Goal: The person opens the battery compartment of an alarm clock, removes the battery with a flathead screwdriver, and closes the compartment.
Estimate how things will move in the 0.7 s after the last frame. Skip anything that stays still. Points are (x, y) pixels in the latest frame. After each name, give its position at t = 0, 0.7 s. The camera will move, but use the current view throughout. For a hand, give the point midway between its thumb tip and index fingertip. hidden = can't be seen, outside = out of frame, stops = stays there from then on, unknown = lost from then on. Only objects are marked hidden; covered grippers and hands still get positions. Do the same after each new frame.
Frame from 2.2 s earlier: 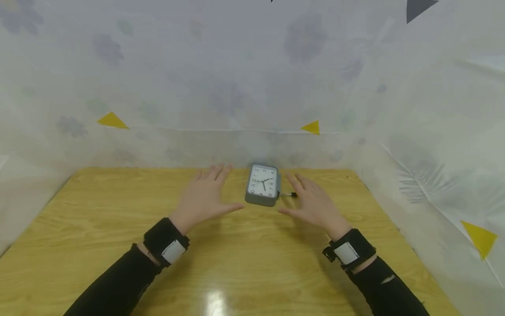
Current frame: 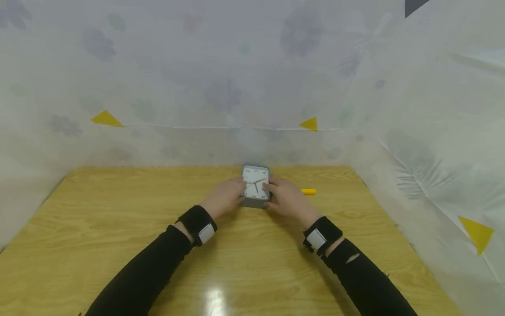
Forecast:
gray alarm clock: (255, 185) (242, 200)
left hand: (247, 193) (231, 211)
right hand: (265, 195) (254, 210)

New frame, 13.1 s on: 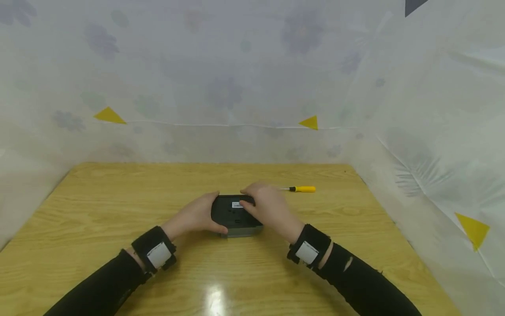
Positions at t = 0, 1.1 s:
right hand: (242, 198) (236, 217)

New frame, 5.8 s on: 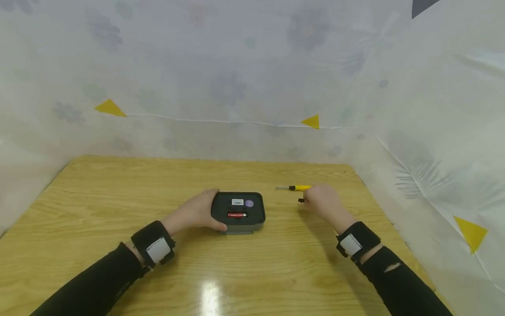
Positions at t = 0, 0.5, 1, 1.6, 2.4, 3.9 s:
black battery cover: (302, 200) (315, 205) (319, 208) (318, 211) (319, 213) hidden
right hand: (311, 203) (327, 206) (331, 210) (327, 215) (327, 217) (302, 204)

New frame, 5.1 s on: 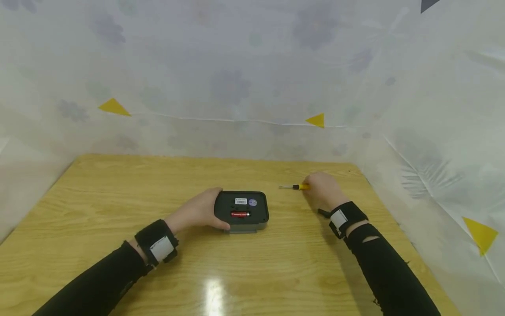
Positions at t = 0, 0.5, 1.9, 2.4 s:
yellow-handled screwdriver: (300, 187) (300, 187) (302, 177) (299, 170)
right hand: (306, 189) (306, 189) (312, 182) (306, 172)

